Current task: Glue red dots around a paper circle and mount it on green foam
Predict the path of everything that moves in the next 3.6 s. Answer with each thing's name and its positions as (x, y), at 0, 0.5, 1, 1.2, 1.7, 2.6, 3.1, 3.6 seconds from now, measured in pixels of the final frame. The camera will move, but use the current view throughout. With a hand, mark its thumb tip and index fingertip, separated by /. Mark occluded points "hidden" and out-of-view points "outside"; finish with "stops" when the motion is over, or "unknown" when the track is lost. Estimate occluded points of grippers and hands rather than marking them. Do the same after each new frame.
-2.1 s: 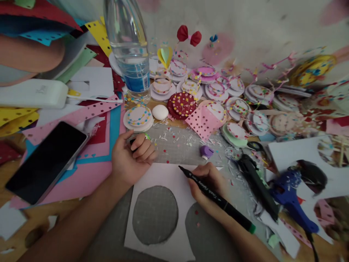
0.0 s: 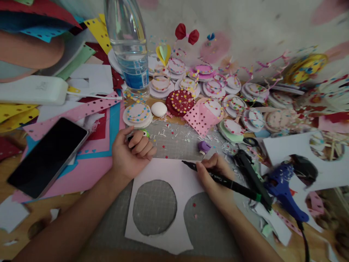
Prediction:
black marker with green band: (224, 181) (219, 182) (219, 182) (213, 182) (214, 181) (216, 183) (216, 183) (218, 186)
right hand: (198, 163)/(206, 173) (195, 163)/(203, 173) (195, 163)/(203, 173) (191, 168)/(199, 175) (189, 172)/(198, 179) (188, 180)/(201, 186) (189, 182)/(203, 188) (194, 185)/(208, 190)

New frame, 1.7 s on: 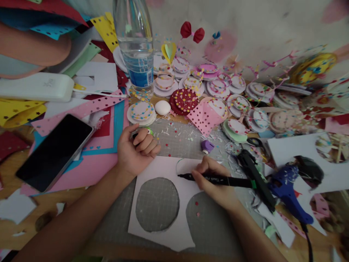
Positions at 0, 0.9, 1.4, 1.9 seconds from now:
right hand: (192, 170)/(201, 178) (191, 178)/(204, 184) (192, 180)/(206, 186) (197, 183)/(211, 189)

